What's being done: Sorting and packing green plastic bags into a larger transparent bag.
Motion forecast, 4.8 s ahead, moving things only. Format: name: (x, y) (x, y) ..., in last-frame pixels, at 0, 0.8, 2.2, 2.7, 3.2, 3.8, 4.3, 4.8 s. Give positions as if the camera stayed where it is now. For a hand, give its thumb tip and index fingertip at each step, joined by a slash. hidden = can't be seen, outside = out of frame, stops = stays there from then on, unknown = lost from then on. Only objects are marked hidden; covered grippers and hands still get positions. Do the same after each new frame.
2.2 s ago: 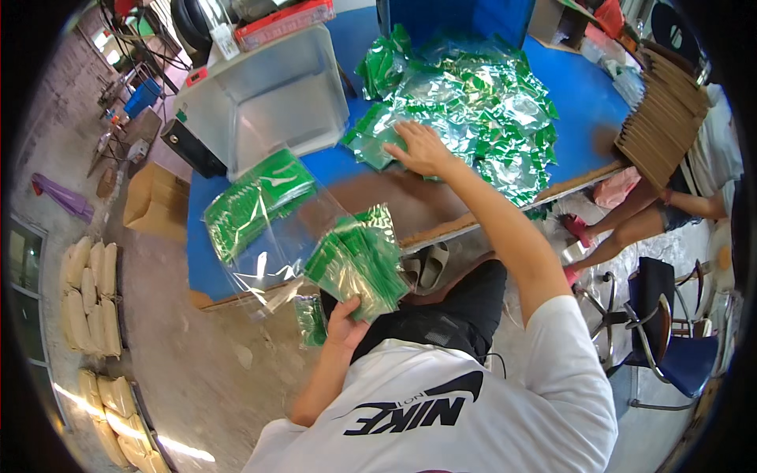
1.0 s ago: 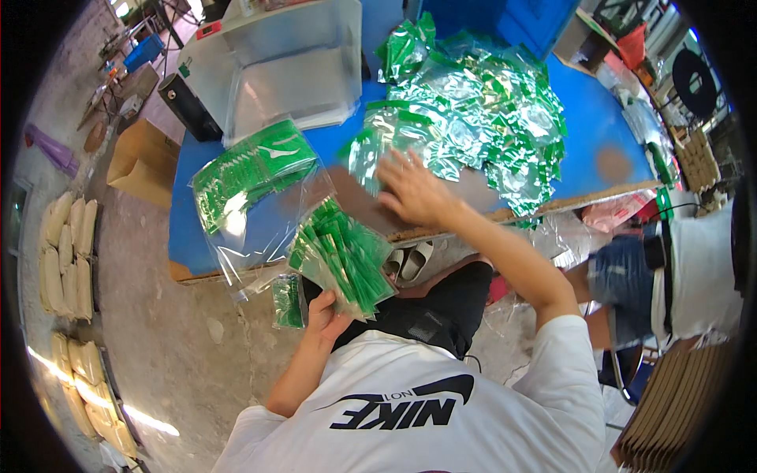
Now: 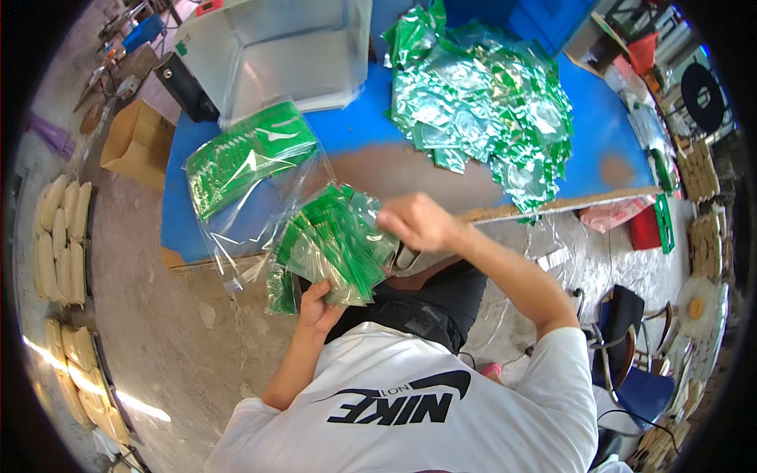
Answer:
stack of small green plastic bags: (335, 245) (345, 252) (378, 157) (375, 154) (376, 164) (361, 159) (399, 169) (397, 221)
left hand: (323, 284)/(334, 259) (329, 287)/(335, 261) (380, 180)/(339, 114) (377, 185)/(337, 115) (376, 166)/(353, 111) (294, 151)/(335, 131) (396, 210)/(385, 153) (396, 261)/(395, 212)
right hand: (383, 220)/(385, 218) (421, 170)/(442, 141) (383, 199)/(406, 134) (378, 203)/(404, 137) (377, 204)/(403, 151) (366, 200)/(390, 142) (392, 210)/(400, 162) (455, 209)/(419, 205)

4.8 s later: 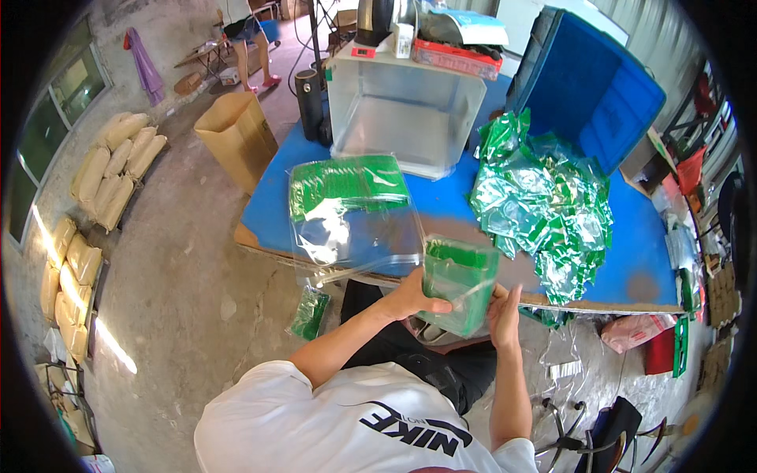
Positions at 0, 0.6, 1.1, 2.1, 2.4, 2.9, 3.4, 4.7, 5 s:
stack of small green plastic bags: (459, 284) (465, 306) (498, 288) (485, 338) (473, 319) (466, 307) (388, 268) (436, 264) hidden
large transparent bag with green bags inside: (352, 214) (352, 214) (352, 214) (352, 214) (352, 214) (352, 214) (365, 205) (426, 241) (425, 247)
left hand: (450, 312)/(459, 276) (460, 335)/(464, 283) (478, 335)/(471, 288) (479, 342)/(479, 287) (458, 297)/(451, 263) (418, 256)/(428, 216) (374, 205)/(375, 197) (486, 233)/(484, 230) (500, 253)/(498, 246)
right hand: (507, 286)/(477, 279) (456, 332)/(463, 294) (485, 304)/(495, 286) (480, 347)/(488, 317) (456, 333)/(480, 300) (494, 300)/(484, 291) (389, 249)/(387, 243) (457, 221)/(431, 221) (466, 241)/(448, 241)

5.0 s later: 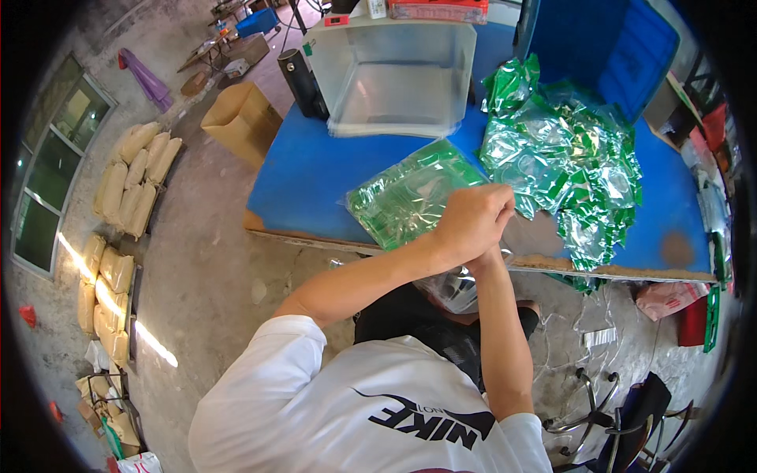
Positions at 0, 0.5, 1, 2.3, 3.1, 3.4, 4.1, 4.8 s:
large transparent bag with green bags inside: (426, 210) (425, 206) (432, 226) (450, 234) (447, 229) stops
left hand: (511, 211)/(507, 204) (507, 217)/(505, 211) (422, 188)/(409, 141) (397, 225)/(394, 193) (431, 199)/(434, 169) (435, 192)/(437, 165) (396, 216)/(398, 192) (435, 182)/(427, 156)
right hand: (476, 201)/(456, 202) (489, 191)/(468, 183) (482, 192)/(455, 190) (447, 207)/(416, 200) (465, 214)/(470, 216) (483, 190)/(483, 201) (448, 242)/(441, 258) (476, 185)/(478, 200)

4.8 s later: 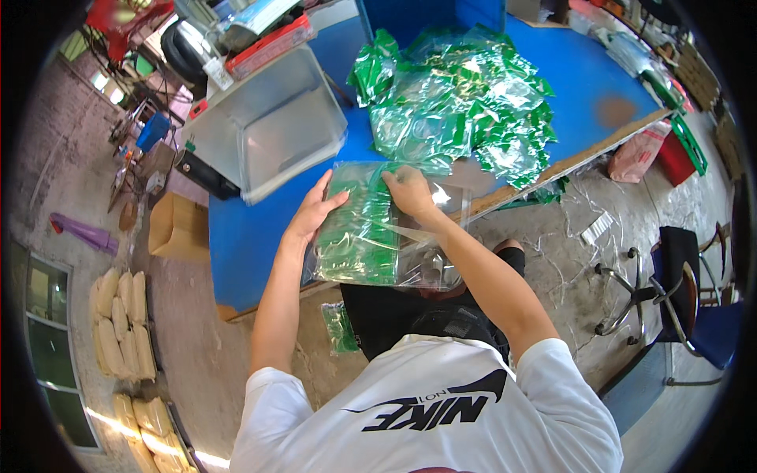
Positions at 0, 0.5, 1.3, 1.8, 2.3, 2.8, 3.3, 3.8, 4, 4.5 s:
large transparent bag with green bags inside: (378, 225) (380, 229) (382, 223) (377, 227) (389, 225) (371, 223) (356, 224) (273, 236) stops
stack of small green plastic bags: hidden hidden hidden hidden hidden hidden hidden (382, 142) (380, 151) (357, 158)
left hand: (345, 193)/(331, 174) (342, 190)/(332, 174) (347, 209)/(341, 172) (348, 193)/(343, 172) (345, 188)/(339, 168) (343, 235)/(330, 187) (376, 225)/(370, 182) (282, 239)/(284, 208) (380, 255)/(382, 233) (419, 290)/(422, 276)
right hand: (383, 174)/(394, 184) (395, 220)/(397, 200) (406, 170)/(403, 177) (396, 176)/(395, 185) (408, 177)/(407, 189) (350, 262)/(342, 268) (418, 117)/(425, 115) (381, 159)/(400, 124) (385, 159)/(408, 128) (363, 162)/(365, 121)

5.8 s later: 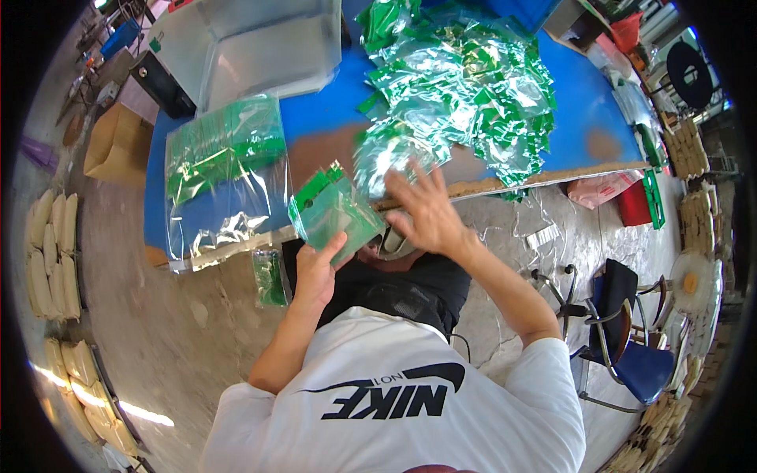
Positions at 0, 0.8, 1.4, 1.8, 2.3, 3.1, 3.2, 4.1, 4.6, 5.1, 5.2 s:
stack of small green plastic bags: (336, 214) (340, 208) (335, 215) (324, 224) (340, 219) (322, 222) (330, 224) (337, 220) (348, 216) (315, 228) (312, 229)
small green and clear plastic bag: hidden hidden (432, 137) (392, 179) hidden hidden hidden hidden hidden hidden hidden
left hand: (345, 237)/(340, 225) (342, 234)/(340, 220) (340, 240)/(340, 223) (327, 254)/(329, 233) (335, 237)/(346, 224) (334, 241)/(337, 226) (336, 246)/(338, 229) (328, 252)/(331, 233) (350, 246)/(352, 225) (311, 261)/(318, 235) (310, 259)/(319, 234)
right hand: (393, 213)/(389, 181) (388, 220)/(380, 196) (413, 177)/(425, 137) (414, 212)/(399, 181) (356, 268)/(352, 229) (373, 220)/(360, 200) (417, 144)/(421, 121) (368, 202)/(373, 205) (396, 202)/(391, 182) (377, 207)/(389, 162) (385, 207)/(409, 165)

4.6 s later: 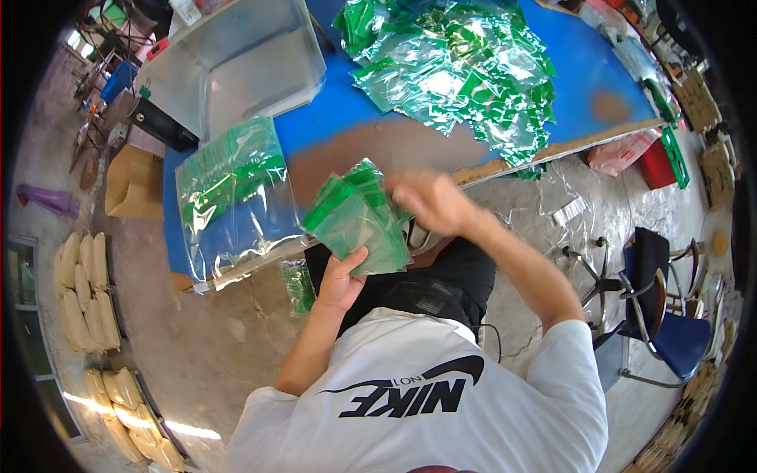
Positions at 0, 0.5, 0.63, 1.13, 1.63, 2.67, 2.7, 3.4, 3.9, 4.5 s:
stack of small green plastic bags: (356, 221) (326, 237) (324, 239) (337, 225) (336, 230) (351, 240) (349, 235) (333, 241) (332, 244) (331, 249)
small green and clear plastic bag: hidden (392, 152) (392, 155) (382, 186) (378, 196) hidden hidden hidden hidden hidden
small green and clear plastic bag: hidden (378, 92) (378, 92) (378, 92) (378, 92) (378, 92) (378, 92) (359, 109) hidden hidden
small green and clear plastic bag: hidden hidden hidden hidden hidden hidden hidden hidden (382, 124) (335, 191)
left hand: (361, 250)/(362, 229) (327, 269)/(331, 244) (325, 268)/(332, 243) (343, 247)/(347, 227) (340, 257)/(346, 235) (350, 269)/(351, 244) (348, 269)/(349, 244) (337, 272)/(332, 248) (335, 274)/(335, 249) (335, 284)/(327, 256)
right hand: (396, 201)/(390, 181) (381, 208)/(385, 163) (389, 207)/(406, 162) (401, 232)/(384, 193) (413, 208)/(404, 198) (401, 173)/(407, 169) (406, 151)/(416, 147) (352, 153)/(357, 122) (382, 185)/(384, 149) (366, 177)/(359, 159)

